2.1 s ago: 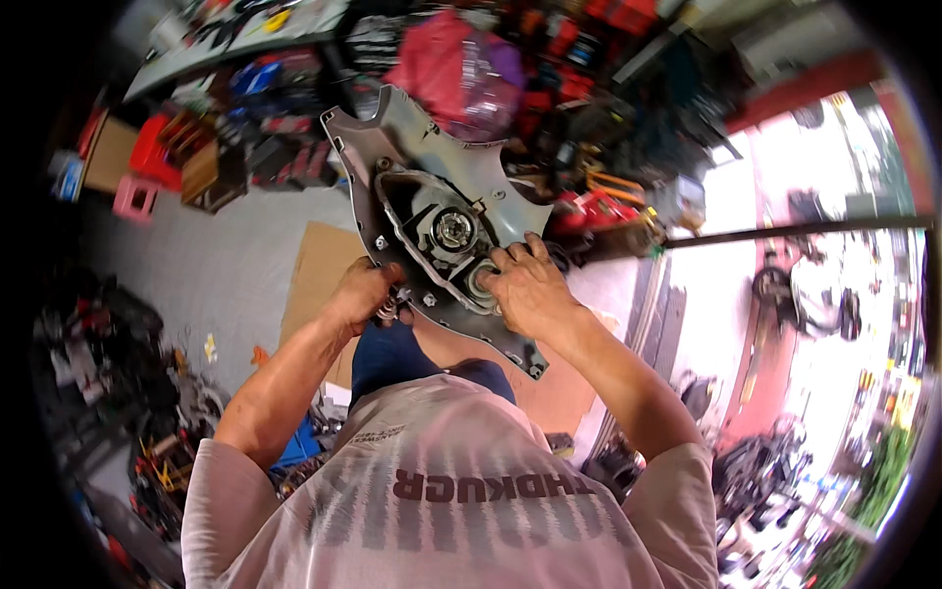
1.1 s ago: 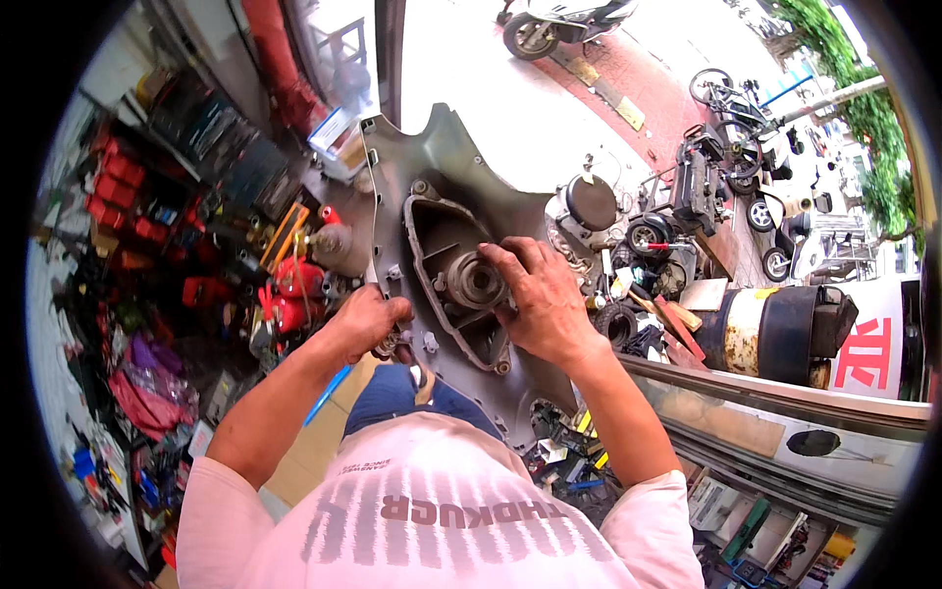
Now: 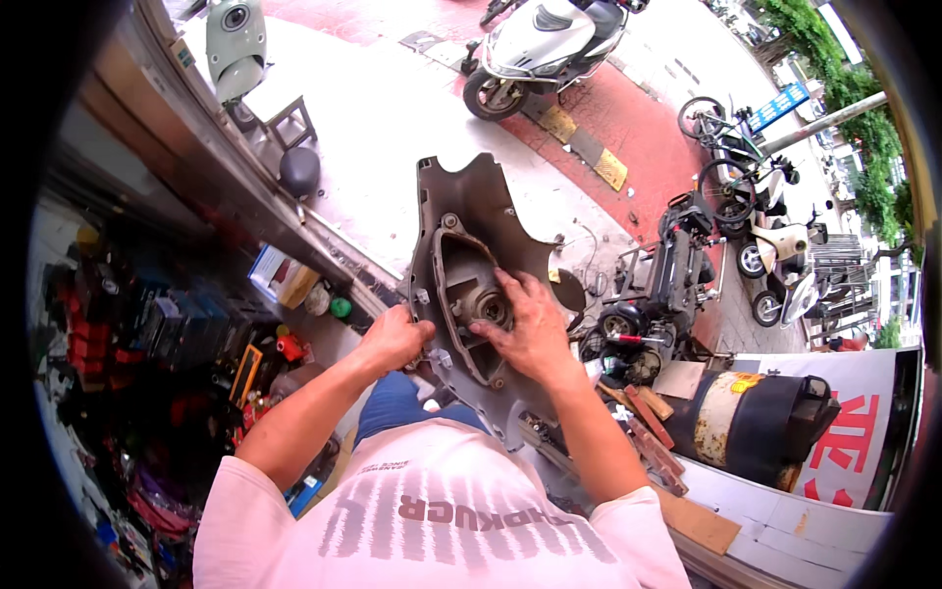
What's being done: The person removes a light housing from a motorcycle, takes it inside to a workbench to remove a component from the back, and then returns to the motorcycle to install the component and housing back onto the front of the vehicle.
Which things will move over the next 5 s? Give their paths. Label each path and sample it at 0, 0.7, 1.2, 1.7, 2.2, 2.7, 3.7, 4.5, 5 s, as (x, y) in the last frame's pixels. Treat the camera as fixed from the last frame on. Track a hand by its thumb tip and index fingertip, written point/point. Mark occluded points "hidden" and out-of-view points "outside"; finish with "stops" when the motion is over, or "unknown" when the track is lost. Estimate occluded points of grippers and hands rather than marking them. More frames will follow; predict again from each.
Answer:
silver scooter headlight housing: (474, 292) (475, 236) (472, 231) (480, 219) (487, 219) (479, 221) (502, 192) (531, 126) (549, 95)
round grey rubber dust cap: (492, 309) (476, 258) (480, 251) (491, 239) (494, 238) (488, 236) (503, 212) (534, 131) (546, 95)
headlight bulb with metal base: hidden hidden hidden hidden hidden hidden hidden (548, 126) (696, 125)
left hand: (432, 330)/(422, 343) (427, 265)/(409, 272) (424, 263)/(408, 274) (439, 248)/(426, 258) (443, 244)/(423, 255) (440, 248)/(426, 262) (474, 223)/(454, 237) (508, 134)/(511, 146) (538, 104)/(546, 108)
right hand: (482, 329)/(503, 275) (487, 239)/(503, 235) (503, 246)/(548, 207) (509, 234)/(556, 207) (510, 229)/(557, 208) (502, 257)/(551, 198) (498, 220)/(540, 191) (559, 131)/(560, 127) (698, 131)/(701, 130)

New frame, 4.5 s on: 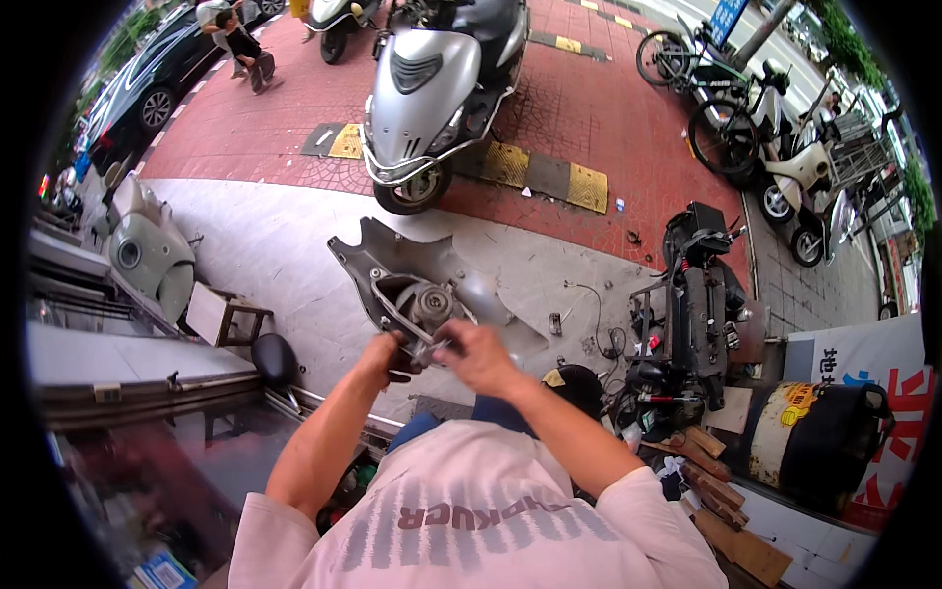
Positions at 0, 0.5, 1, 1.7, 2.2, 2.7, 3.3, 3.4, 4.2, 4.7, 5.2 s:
silver scooter headlight housing: (427, 299) (447, 192) (585, 89) (618, 96) (588, 99) (544, 114) (443, 153) (413, 146) (331, 102) (334, 71) (363, 29)
round grey rubber dust cap: (433, 303) (442, 197) (580, 84) (613, 88) (586, 94) (530, 113) (444, 150) (414, 143) (329, 101) (338, 69) (364, 27)
headlight bulb with metal base: (424, 353) (664, 148) (719, 101) (686, 266) (705, 312) hidden hidden hidden hidden hidden hidden
black headlight wiring connector: hidden hidden hidden hidden hidden hidden hidden hidden (406, 39) (397, 41) (388, 11)
left hand: (401, 335)/(413, 346) (436, 219)/(449, 219) (565, 93)/(576, 97) (596, 81)/(602, 89) (568, 86)/(574, 96) (529, 122)/(537, 128) (430, 179)/(439, 186) (399, 171)/(408, 177) (308, 120)/(316, 126) (313, 84)/(318, 91) (341, 34)/(343, 41)
right hand: (442, 352)/(445, 337) (669, 158)/(675, 152) (723, 106)/(726, 105) (690, 266)/(690, 269) (705, 313)/(707, 320) (688, 339)/(689, 352) (638, 205)/(640, 212) (605, 162)/(606, 169) (394, 45)/(405, 41) (394, 43)/(400, 39) (392, 14)/(388, 7)

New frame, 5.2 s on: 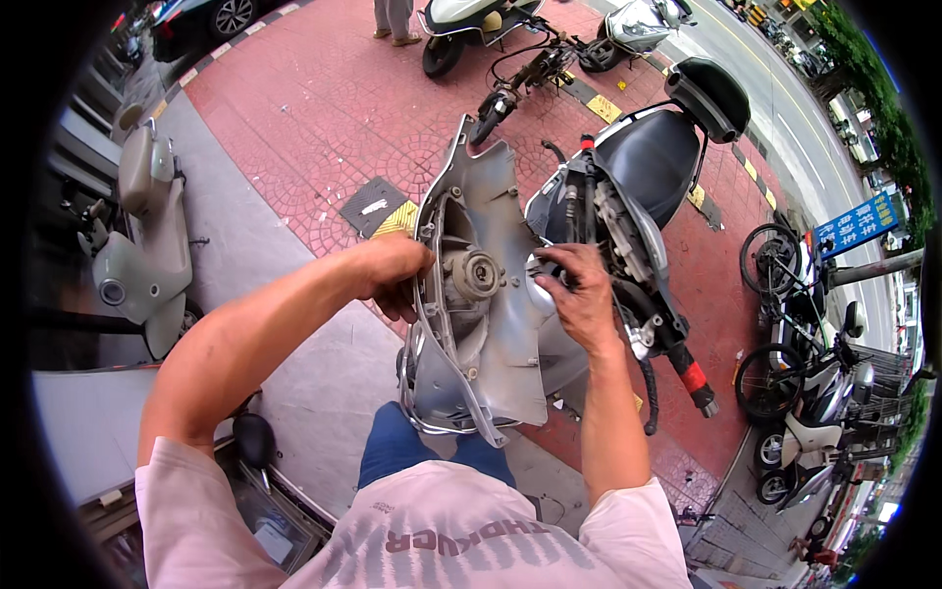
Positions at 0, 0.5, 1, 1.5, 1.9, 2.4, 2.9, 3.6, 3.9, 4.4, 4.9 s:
silver scooter headlight housing: (474, 280) (512, 297) (517, 290) stops
round grey rubber dust cap: (478, 272) (520, 289) (526, 287) stops
black headlight wiring connector: (539, 267) (542, 286) (547, 285) (555, 287) (554, 284) (551, 284) (550, 284) (541, 283) stops
left hand: (428, 271)/(427, 285) (471, 282)/(471, 299) (484, 280)/(480, 293) (494, 284)/(479, 286) (497, 281)/(477, 277) (493, 281)/(477, 278) (501, 283)/(472, 274) (496, 286)/(456, 261) (495, 286)/(460, 264) (496, 289)/(463, 269) (494, 293)/(466, 271)
right hand: (542, 281)/(544, 253) (540, 294)/(542, 273) (545, 288)/(558, 265) (551, 287)/(562, 300) (549, 286)/(546, 294) (547, 283)/(541, 287) (546, 285)/(542, 287) (540, 295)/(540, 273) (542, 297)/(546, 278) (541, 299)/(537, 275) (538, 298)/(532, 279)

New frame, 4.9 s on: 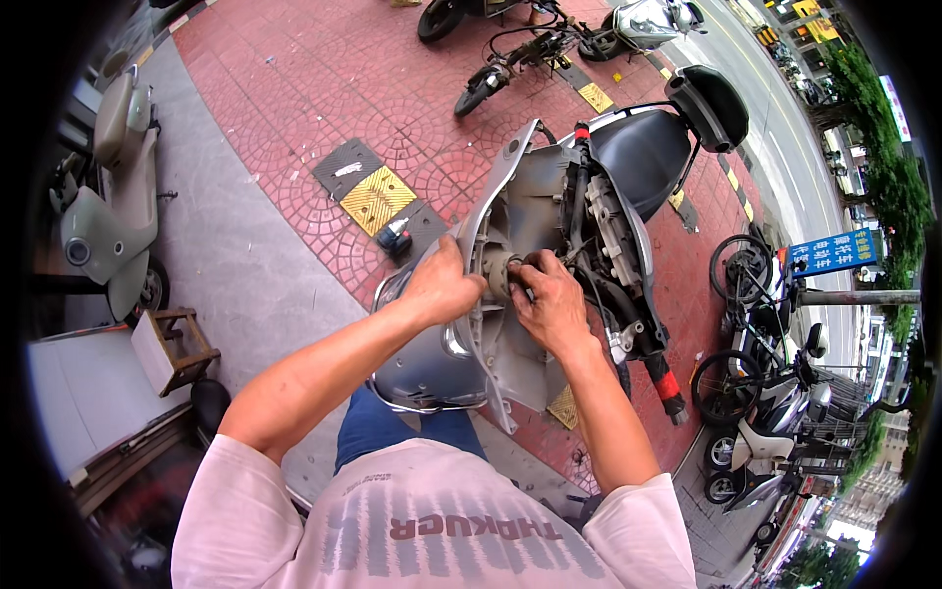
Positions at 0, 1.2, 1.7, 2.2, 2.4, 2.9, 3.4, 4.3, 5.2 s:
black headlight wiring connector: (520, 277) (524, 269) (531, 282) (525, 284) (523, 285) (554, 304) hidden hidden hidden
right hand: (520, 289)/(515, 268) (516, 267)/(526, 260) (521, 288)/(535, 271) (526, 296)/(529, 275) (528, 300)/(531, 279) (546, 318)/(545, 290) (502, 313)/(505, 257) (505, 308)/(526, 287) (522, 283)/(537, 279)

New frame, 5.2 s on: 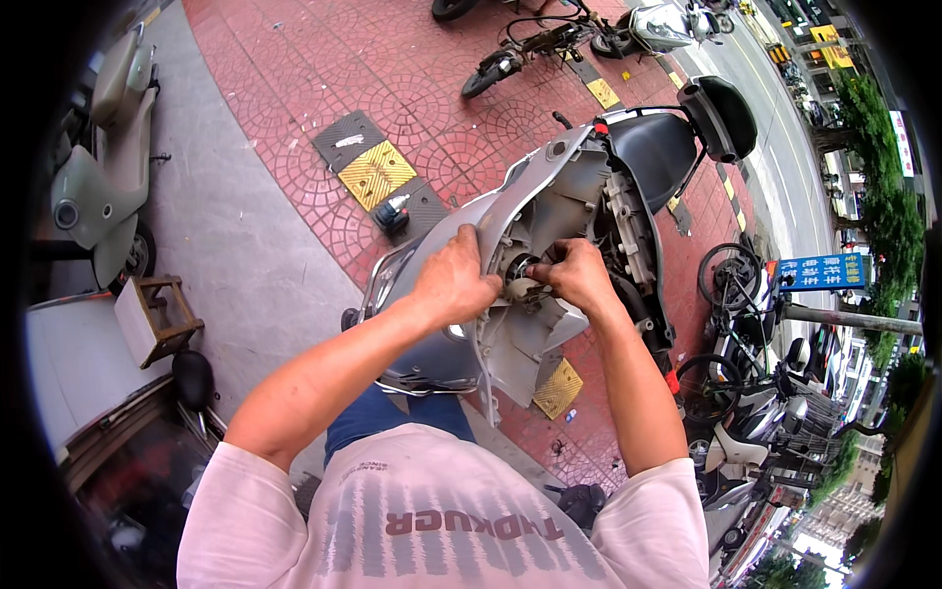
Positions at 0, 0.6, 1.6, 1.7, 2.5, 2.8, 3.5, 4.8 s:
headlight bulb with three-prong base: (523, 269) (527, 270) (523, 272) (523, 272) (535, 284) (538, 284) (529, 280) (516, 268)
left hand: (488, 275)/(464, 238) (490, 273)/(464, 239) (490, 271)/(463, 240) (490, 272)/(463, 241) (482, 276)/(461, 232) (481, 274)/(458, 233) (479, 273)/(458, 236) (468, 264)/(463, 226)
right hand: (535, 270)/(548, 268) (541, 273)/(552, 271) (512, 294)/(540, 250) (513, 294)/(541, 251) (536, 299)/(554, 272) (538, 299)/(560, 290) (534, 296)/(544, 280) (537, 291)/(548, 288)

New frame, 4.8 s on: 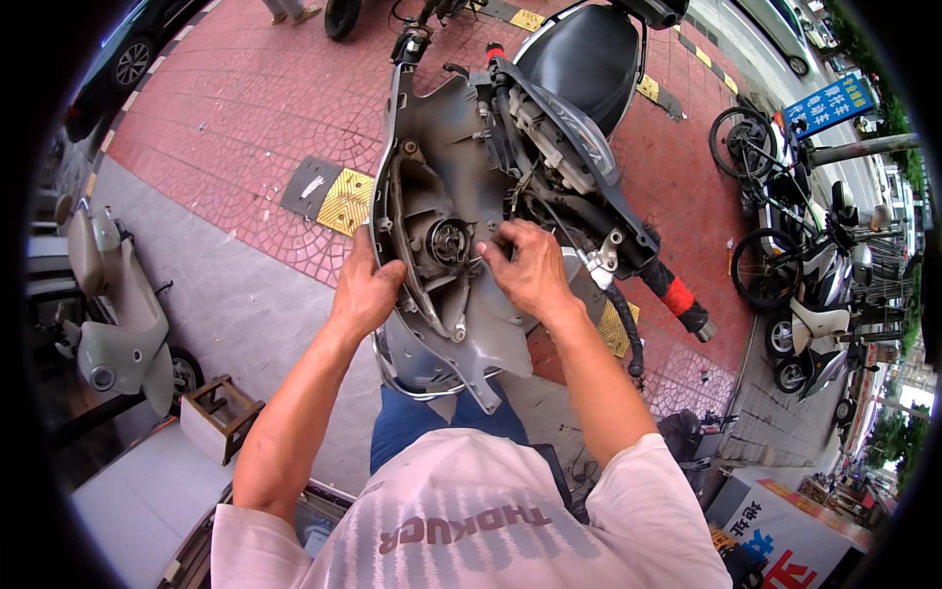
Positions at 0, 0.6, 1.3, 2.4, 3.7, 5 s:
right hand: (481, 253)/(495, 244) (468, 261)/(479, 251) (465, 260)/(471, 247) (493, 256)/(502, 246) (478, 257)/(490, 261) (466, 250)/(475, 246)

